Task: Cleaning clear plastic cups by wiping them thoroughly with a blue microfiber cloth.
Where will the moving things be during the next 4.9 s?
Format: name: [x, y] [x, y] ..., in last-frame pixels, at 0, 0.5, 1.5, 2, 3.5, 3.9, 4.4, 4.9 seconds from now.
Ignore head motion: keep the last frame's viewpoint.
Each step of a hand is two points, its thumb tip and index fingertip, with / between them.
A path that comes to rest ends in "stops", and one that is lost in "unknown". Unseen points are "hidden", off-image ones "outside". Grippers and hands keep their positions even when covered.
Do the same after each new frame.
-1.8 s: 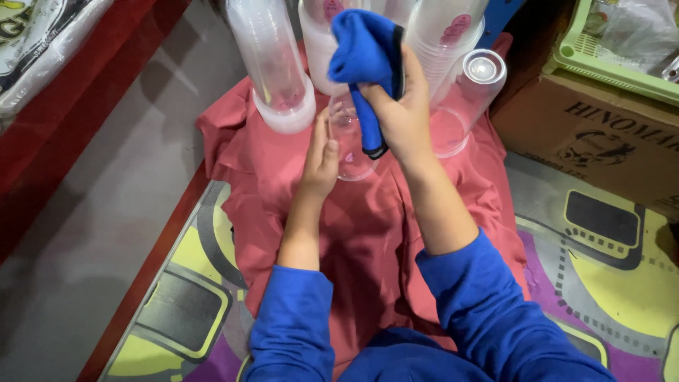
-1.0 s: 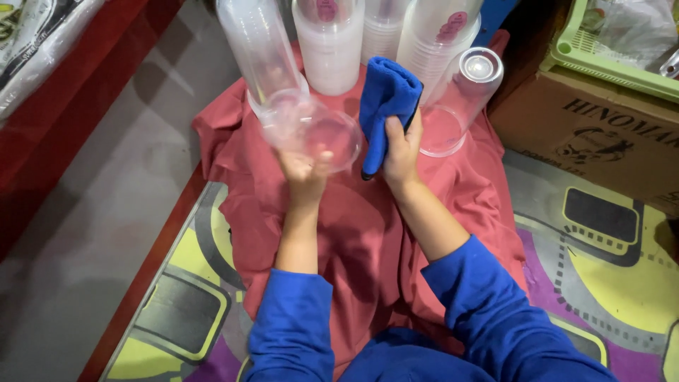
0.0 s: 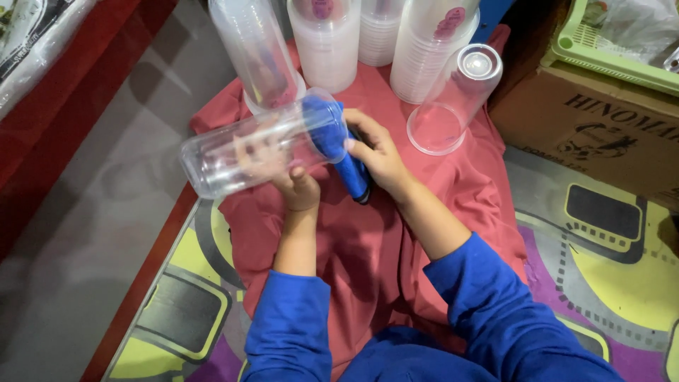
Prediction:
blue microfiber cloth: [337, 143] [320, 149] [315, 114] [313, 94] [335, 137] [365, 174] [399, 135] [352, 137]
clear plastic cup with pink sticker: [265, 145] [290, 116] [326, 115] [334, 115] [331, 119] [335, 127] [291, 161] [313, 129]
left hand: [299, 166]/[259, 129] [352, 162]/[278, 107] [347, 169]/[306, 104] [357, 163]/[314, 98] [353, 162]/[339, 120] [355, 174]/[333, 102] [354, 184]/[291, 115] [362, 178]/[318, 116]
right hand: [343, 143]/[332, 118] [338, 183]/[319, 128] [332, 161]/[320, 131] [321, 157]/[322, 90] [343, 173]/[336, 143] [387, 188]/[363, 151] [407, 173]/[405, 127] [368, 174]/[366, 107]

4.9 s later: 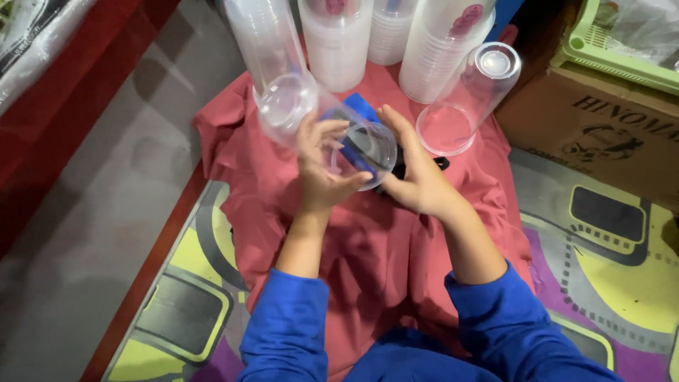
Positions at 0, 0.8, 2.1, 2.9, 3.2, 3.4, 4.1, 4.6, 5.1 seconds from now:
blue microfiber cloth: [367, 138] [380, 146] stops
clear plastic cup with pink sticker: [327, 129] [533, 98] [464, 109] [473, 108] [473, 106] [472, 104] stops
left hand: [376, 180]/[331, 116] [355, 163]/[335, 104] [388, 157]/[369, 155] [386, 158]/[371, 154] [387, 158]/[372, 153] [387, 158]/[372, 153] [389, 157]/[372, 152] [340, 129]/[312, 124] [309, 119]/[238, 77]
right hand: [382, 176]/[382, 108] [438, 158]/[517, 98] [442, 146]/[488, 98] [453, 149]/[483, 96] [443, 157]/[488, 102] [442, 156]/[489, 103] [434, 153]/[495, 102] [459, 153]/[518, 114] [313, 136]/[317, 72]

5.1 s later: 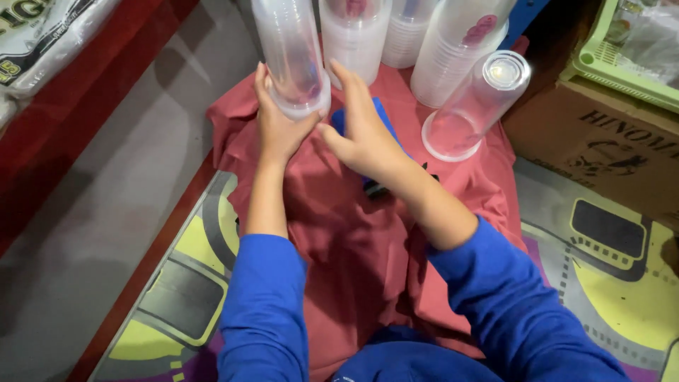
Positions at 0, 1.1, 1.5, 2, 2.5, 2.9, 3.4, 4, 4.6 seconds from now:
clear plastic cup with pink sticker: [290, 48] [290, 48] [290, 48] [290, 48] [292, 49] [293, 42] [293, 43] [299, 18] [374, 66]
left hand: [324, 111]/[259, 66] [321, 104]/[271, 71] [325, 108]/[273, 72] [322, 111]/[272, 73] [323, 106]/[270, 71] [326, 110]/[276, 73] [318, 109]/[272, 71] [323, 108]/[273, 70] [320, 147]/[276, 115]
right hand: [328, 127]/[336, 65] [303, 100]/[321, 54] [326, 108]/[328, 56] [330, 92]/[319, 62] [314, 107]/[322, 59] [305, 104]/[322, 53] [296, 96]/[323, 42] [299, 32]/outside [357, 138]/[407, 90]

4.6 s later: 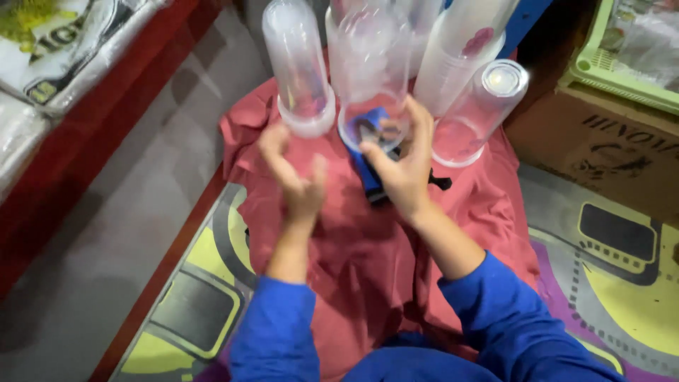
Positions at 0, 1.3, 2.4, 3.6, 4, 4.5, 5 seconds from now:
blue microfiber cloth: [373, 151] [404, 109] stops
clear plastic cup with pink sticker: [372, 74] [374, 105] [374, 110] stops
left hand: [322, 153]/[279, 124] [376, 139]/[348, 89] [358, 129]/[360, 103] [380, 152]/[350, 114] [373, 150]/[360, 111] [362, 141]/[356, 107] [372, 145]/[362, 107]
right hand: [358, 143]/[405, 96] [421, 108]/[412, 79] [410, 126]/[420, 87] stops

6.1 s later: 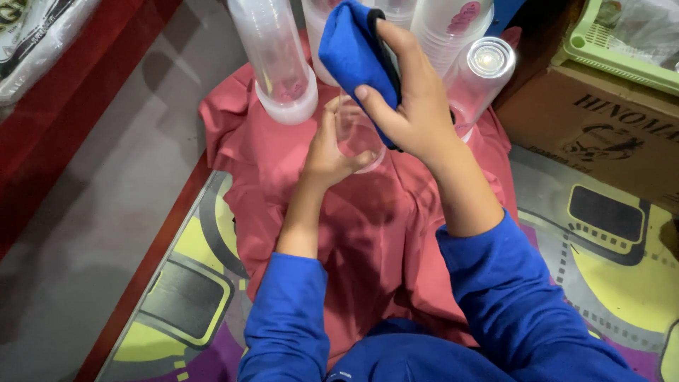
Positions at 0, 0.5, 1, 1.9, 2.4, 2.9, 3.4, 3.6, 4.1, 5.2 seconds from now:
blue microfiber cloth: [361, 66] [380, 93] [381, 97] stops
left hand: [375, 153]/[349, 98] [357, 142]/[337, 102] [338, 124]/[339, 99] [351, 137]/[331, 92] [333, 125]/[332, 97] [338, 128]/[328, 91] [360, 142]/[330, 92] [356, 137]/[333, 90] [358, 144]/[334, 99] [343, 132]/[335, 98]
right hand: [362, 87]/[381, 26] [392, 92]/[390, 63] [384, 112]/[396, 66] [381, 118]/[399, 65] [382, 117]/[404, 64] [384, 116]/[405, 63] [384, 117]/[399, 67] stops

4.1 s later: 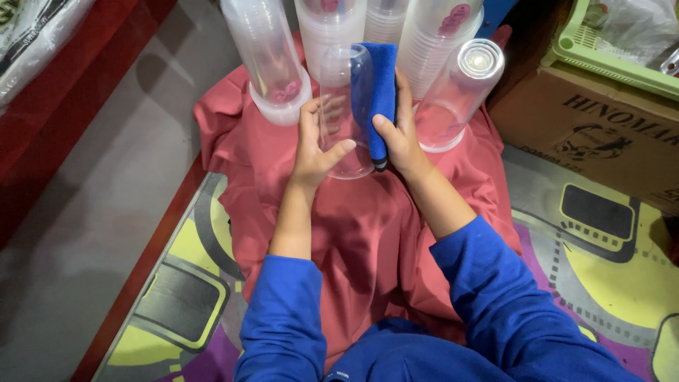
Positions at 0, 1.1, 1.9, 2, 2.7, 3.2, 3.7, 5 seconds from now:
left hand: [352, 142]/[328, 99] [337, 131]/[329, 98] [331, 126]/[333, 93] [332, 127]/[333, 92] [335, 129]/[326, 89] [327, 124]/[331, 91] [323, 122]/[331, 91] [335, 130]/[331, 91]

